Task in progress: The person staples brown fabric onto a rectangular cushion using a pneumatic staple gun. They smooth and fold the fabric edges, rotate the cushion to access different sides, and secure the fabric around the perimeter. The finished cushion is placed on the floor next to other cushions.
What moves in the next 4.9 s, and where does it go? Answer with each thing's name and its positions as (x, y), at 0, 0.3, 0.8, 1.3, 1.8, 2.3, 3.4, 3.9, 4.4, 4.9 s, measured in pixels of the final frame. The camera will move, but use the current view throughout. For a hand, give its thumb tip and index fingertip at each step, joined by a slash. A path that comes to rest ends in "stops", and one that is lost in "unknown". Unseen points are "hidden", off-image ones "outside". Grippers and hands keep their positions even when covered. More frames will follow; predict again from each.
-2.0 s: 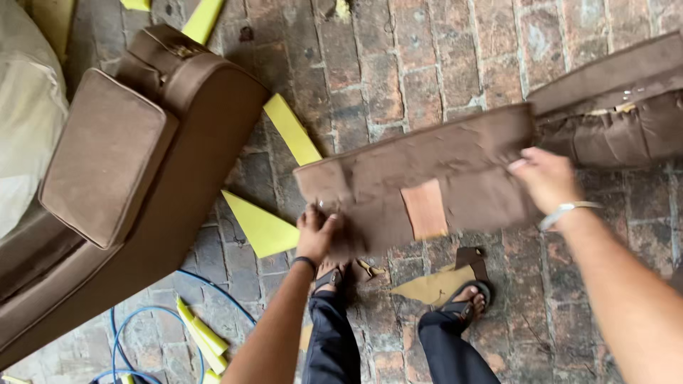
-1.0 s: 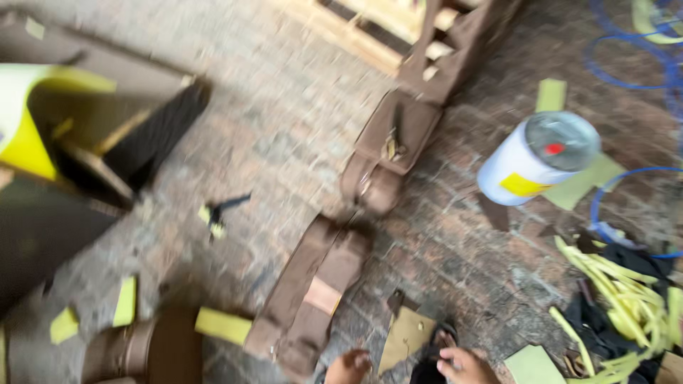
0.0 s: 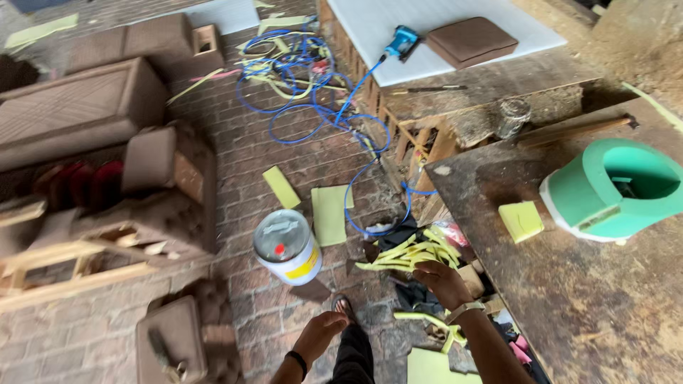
brown rectangular cushion: (471, 42) (471, 42) (471, 42) (473, 40) (474, 36) (456, 29) (258, 193) outside outside outside
left hand: (341, 324)/(344, 322) (353, 216)/(355, 216) (396, 101)/(395, 100) (412, 75)/(411, 80) (407, 77)/(408, 83) (392, 67)/(393, 74) (239, 253)/(235, 244) outside outside outside
right hand: (418, 274)/(418, 268) (423, 193)/(424, 192) (445, 87)/(456, 91) (460, 50)/(479, 67) (460, 46)/(463, 61) (443, 58)/(449, 62) (308, 153)/(308, 144) (209, 340)/(204, 327) outside outside

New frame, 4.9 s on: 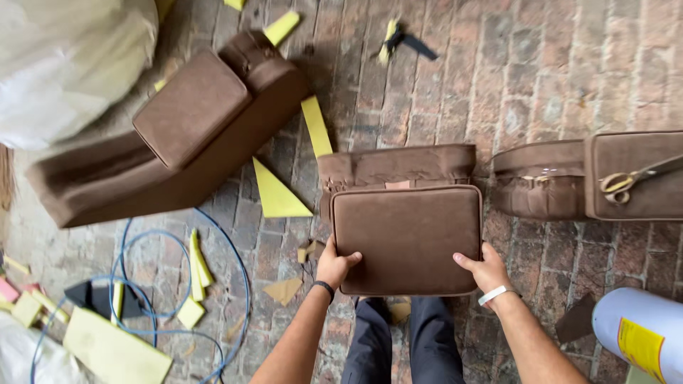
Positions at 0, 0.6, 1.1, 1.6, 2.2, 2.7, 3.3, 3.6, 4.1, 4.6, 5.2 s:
brown rectangular cushion: (407, 240) (402, 185) (403, 195) (402, 186) (400, 187) (402, 179) (400, 181) (399, 184) (412, 195) (393, 199) (404, 189)
left hand: (358, 255)/(344, 233) (363, 196)/(347, 188) (359, 198)/(346, 196) (362, 168)/(344, 168) (372, 177)/(371, 161) (371, 169)/(376, 151) (389, 211)/(396, 191) (383, 213)/(396, 190) (369, 197)/(363, 168) (368, 236)/(371, 242) (362, 194)/(350, 190)
right hand: (457, 255)/(464, 245) (435, 194)/(444, 189) (434, 201)/(445, 195) (429, 172)/(447, 171) (422, 177)/(425, 148) (418, 173)/(458, 146) (400, 222)/(415, 188) (441, 219)/(445, 201) (428, 226)/(429, 229) (415, 185)/(432, 153) (435, 201)/(451, 186)

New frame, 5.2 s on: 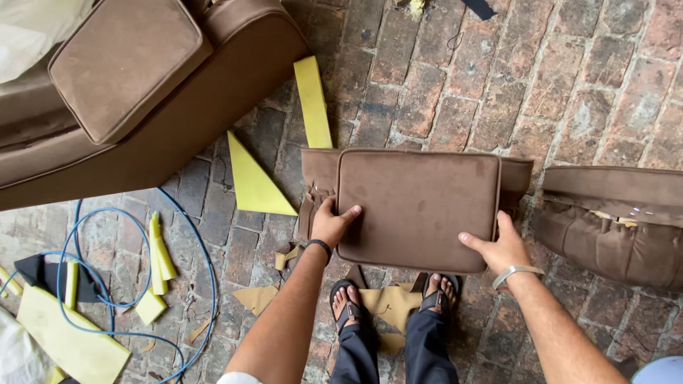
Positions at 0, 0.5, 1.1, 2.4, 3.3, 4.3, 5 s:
brown rectangular cushion: (418, 210) (427, 223) (427, 239) (421, 206) (412, 204) (412, 239) (412, 239)
left hand: (358, 209)/(343, 199) (341, 238)/(331, 211) (325, 228)/(311, 210) (368, 188)/(337, 155) (361, 227)/(352, 189) outside outside
right hand: (462, 236)/(488, 214) (485, 226)/(494, 215) (492, 237)/(516, 213) (454, 200)/(504, 166) (408, 231)/(415, 190) outside outside

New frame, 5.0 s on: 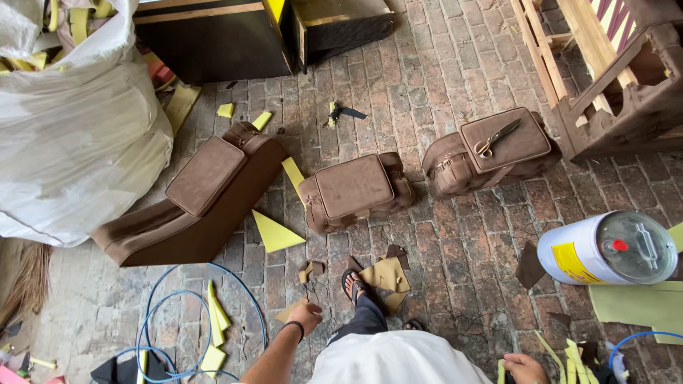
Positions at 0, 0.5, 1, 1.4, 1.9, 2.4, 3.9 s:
left hand: (323, 318)/(323, 310) (316, 303)/(316, 294) (336, 229)/(340, 227) (387, 286)/(394, 285) outside outside outside
right hand: (486, 348)/(490, 342) (479, 351)/(482, 345) outside outside outside outside outside

